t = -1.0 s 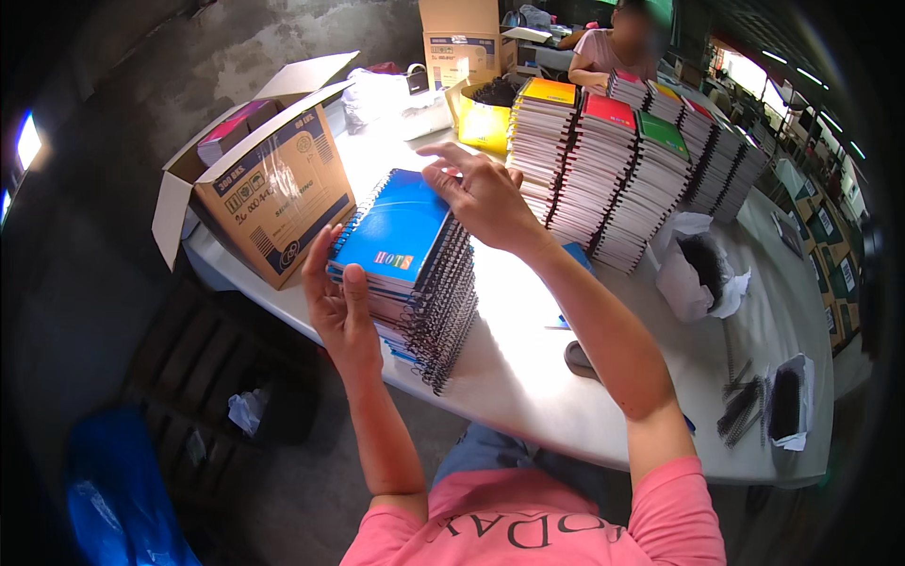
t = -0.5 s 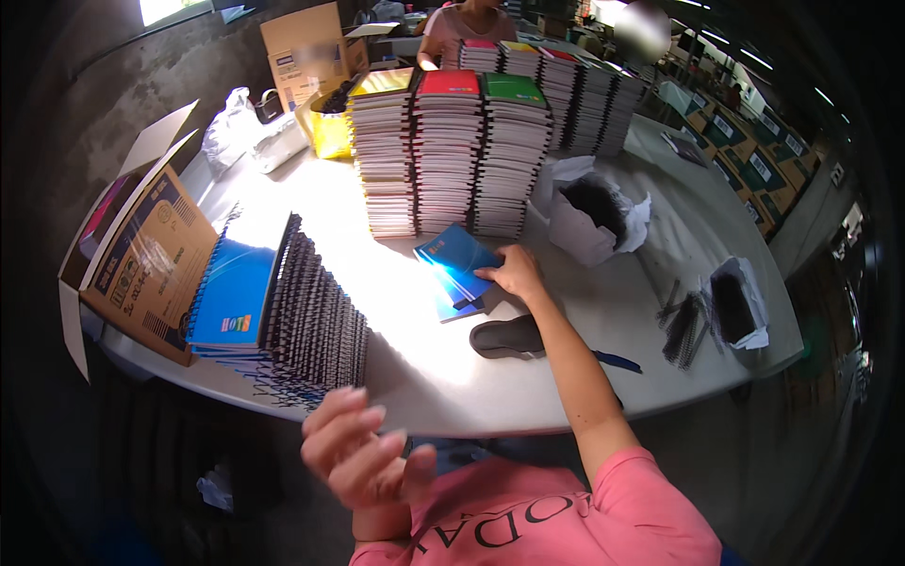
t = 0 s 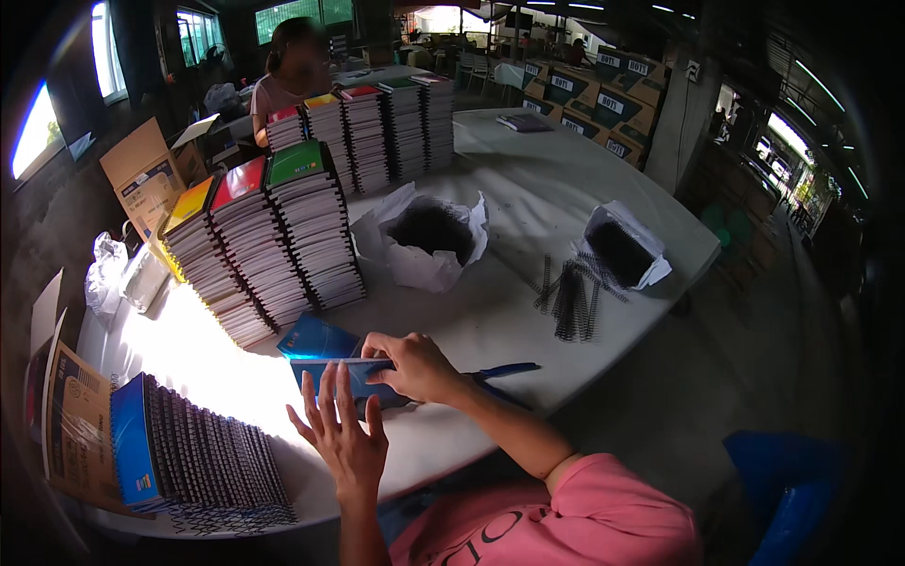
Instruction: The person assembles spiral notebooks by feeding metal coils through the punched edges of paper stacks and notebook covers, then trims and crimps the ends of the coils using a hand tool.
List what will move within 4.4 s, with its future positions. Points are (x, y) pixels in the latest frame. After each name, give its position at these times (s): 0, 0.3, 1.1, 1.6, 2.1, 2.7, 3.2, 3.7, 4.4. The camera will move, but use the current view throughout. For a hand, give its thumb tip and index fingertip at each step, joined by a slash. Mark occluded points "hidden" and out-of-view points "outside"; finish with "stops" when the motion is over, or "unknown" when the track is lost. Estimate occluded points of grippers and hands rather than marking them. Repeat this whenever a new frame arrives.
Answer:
small blue notebook: (344, 379) (400, 414) (399, 437) (391, 447) (389, 433) (395, 446) (392, 452) (387, 457) (391, 451)
metal spiral coil: hidden hidden (445, 370) (432, 407) (429, 417) (458, 420) (466, 426) (441, 434) (430, 439)
black rubber pad tool: (391, 389) (391, 389) (391, 389) (391, 389) (391, 389) (371, 383) (408, 411) (386, 424) (379, 437)
left hand: (372, 399)/(344, 368) (388, 419)/(383, 397) (423, 425)/(379, 433) (417, 430)/(389, 441) (414, 428)/(378, 428) (417, 439)/(378, 444) (409, 447)/(373, 449) (400, 447)/(361, 447) (393, 446)/(346, 437)
right hand: (371, 377)/(370, 354) (467, 332)/(463, 301) (441, 367)/(425, 354) (431, 415)/(419, 408) (422, 412)/(411, 408) (398, 385)/(366, 375) (427, 418)/(403, 419) (408, 418)/(385, 416) (391, 426)/(373, 421)

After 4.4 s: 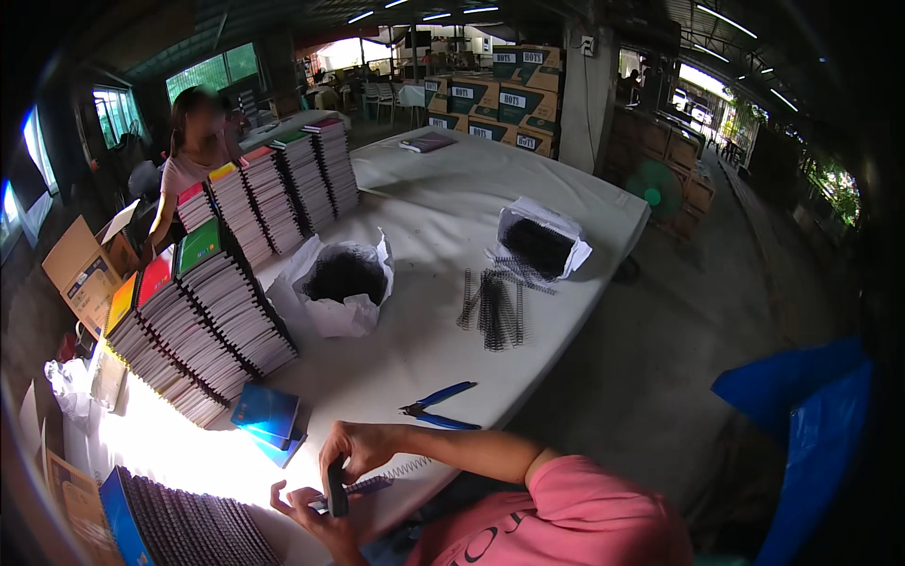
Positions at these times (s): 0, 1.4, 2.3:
small blue notebook: (352, 495) (320, 469) (312, 471)
metal spiral coil: (389, 475) (309, 452) (311, 448)
black rubber pad tool: (337, 485) (356, 402) (356, 402)
blue-handled pliers: (437, 406) (428, 413) (327, 512)
left hand: (355, 490)/(311, 491) (298, 489)/(284, 486) (324, 478)/(305, 473)
right hand: (344, 473)/(327, 472) (438, 431)/(428, 398) (368, 498)/(341, 475)

